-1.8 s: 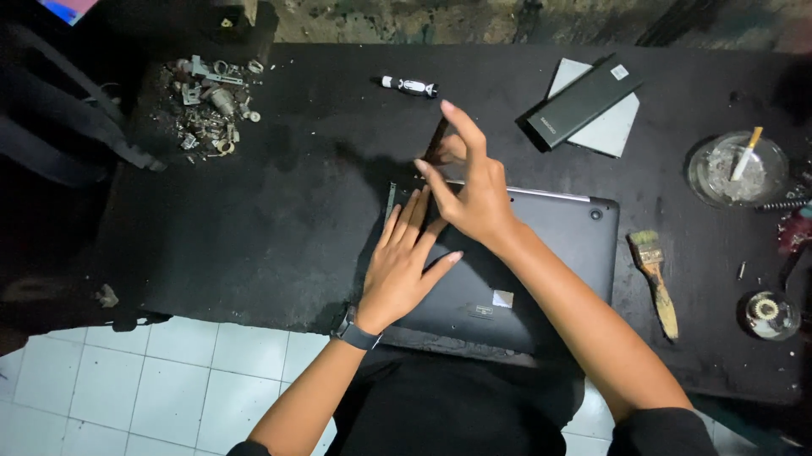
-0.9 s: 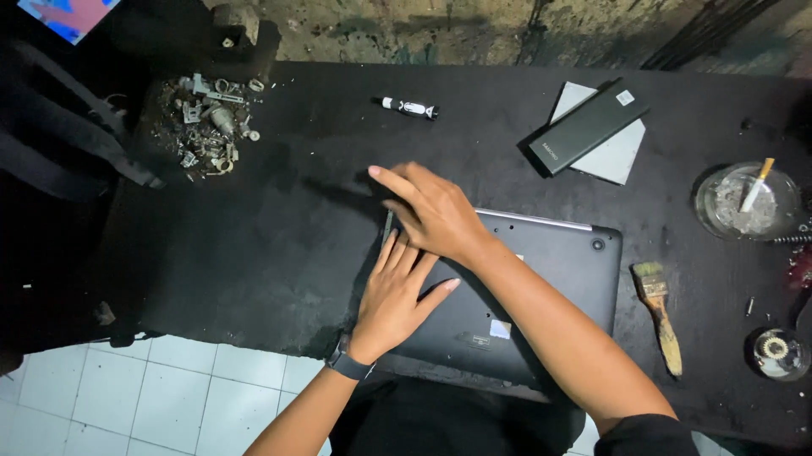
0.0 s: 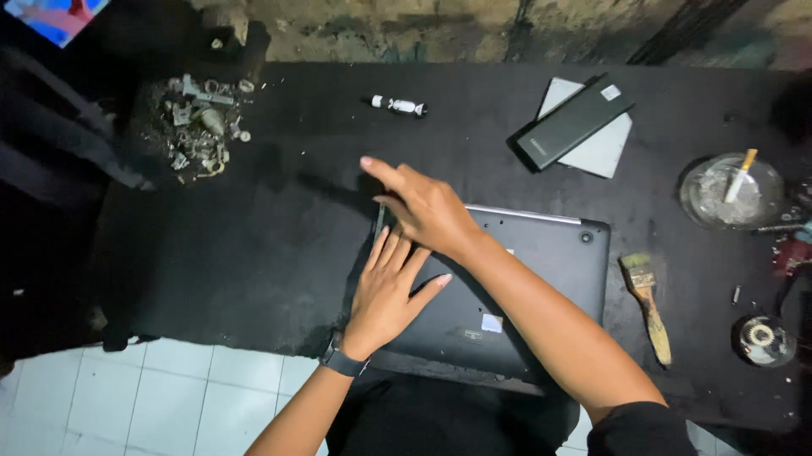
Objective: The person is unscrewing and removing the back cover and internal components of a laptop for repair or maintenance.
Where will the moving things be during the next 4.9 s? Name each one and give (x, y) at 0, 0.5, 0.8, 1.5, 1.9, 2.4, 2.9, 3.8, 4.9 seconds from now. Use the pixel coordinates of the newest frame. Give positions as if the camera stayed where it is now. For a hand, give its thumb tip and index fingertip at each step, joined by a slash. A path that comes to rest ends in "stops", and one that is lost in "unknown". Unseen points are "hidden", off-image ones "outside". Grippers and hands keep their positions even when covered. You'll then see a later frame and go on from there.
black precision screwdriver: (383, 191) (733, 174) (687, 335) (624, 342) (624, 337) (617, 346) (624, 346) (658, 403) (634, 404)
left hand: (448, 278)/(438, 234) (450, 286)/(446, 238) (450, 282)/(447, 240) (441, 281)/(442, 245) (432, 276)/(439, 242) (431, 276)/(437, 243) (430, 276)/(437, 242) (442, 274)/(448, 247) (442, 274)/(447, 247)
right hand: (382, 199)/(366, 160) (666, 155)/outside (636, 325)/(775, 346) (600, 345)/(655, 339) (610, 346)/(643, 346) (600, 344)/(647, 356) (612, 338)/(660, 359) (620, 393)/(713, 411) (606, 394)/(683, 417)

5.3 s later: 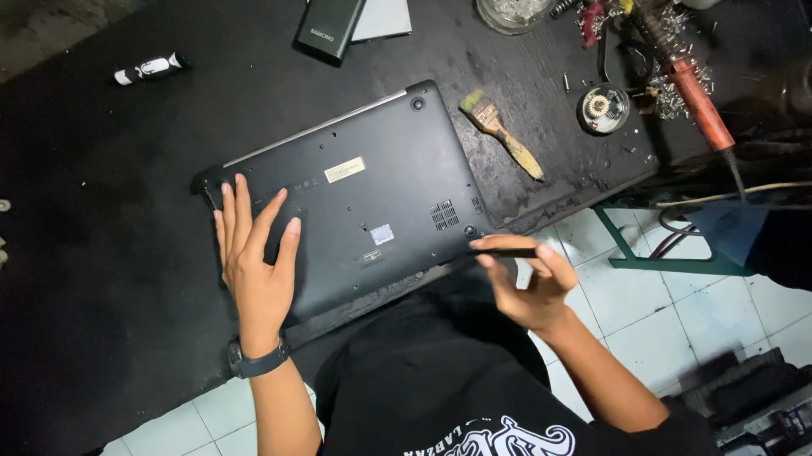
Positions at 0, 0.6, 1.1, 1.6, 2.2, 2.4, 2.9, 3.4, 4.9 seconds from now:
black precision screwdriver: (506, 252) (445, 257) (441, 260) (409, 225) (366, 234) (365, 235) (353, 230) (354, 287) (264, 326)
left hand: (296, 222)/(285, 192) (297, 221)/(286, 193) (294, 221)/(283, 193) (293, 222)/(283, 193) (290, 222)/(280, 194) (291, 221)/(281, 193) (290, 222)/(280, 193) (297, 223)/(283, 191) (258, 302)/(233, 188)
right hand: (482, 257)/(537, 241) (436, 259)/(448, 255) (433, 257)/(444, 263) (396, 239)/(421, 204) (358, 240)/(346, 247) (363, 238)/(342, 245) (354, 234)/(330, 226) (354, 291)/(347, 274) (275, 335)/(250, 317)

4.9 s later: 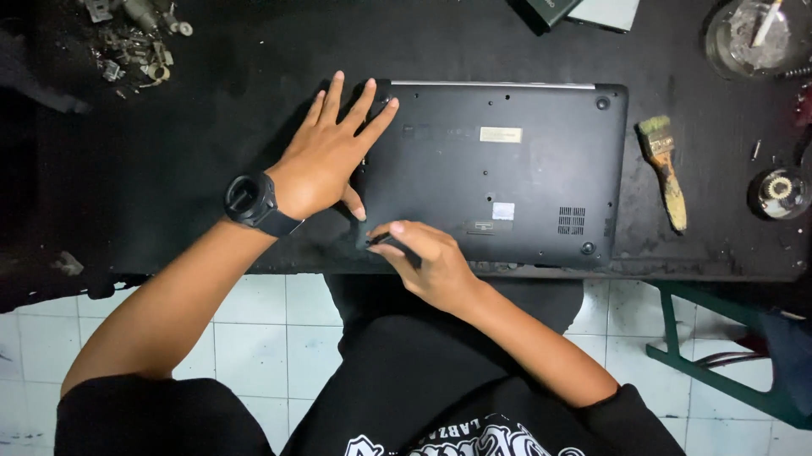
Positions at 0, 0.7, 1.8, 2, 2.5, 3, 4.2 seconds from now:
black precision screwdriver: (383, 237) (362, 251) (349, 163) (350, 162) (351, 171) (610, 229) (670, 120)
left hand: (356, 217)/(394, 103) (361, 222)/(393, 106) (364, 221)/(377, 94) (359, 208)/(379, 94) (355, 200)/(382, 93) (388, 186)/(379, 135) (372, 137)/(370, 156)
right hand: (377, 251)/(389, 222) (360, 260)/(333, 266) (356, 174)/(342, 144) (359, 170)/(321, 159) (364, 174)/(325, 165) (578, 184)/(565, 177) (663, 131)/(638, 91)

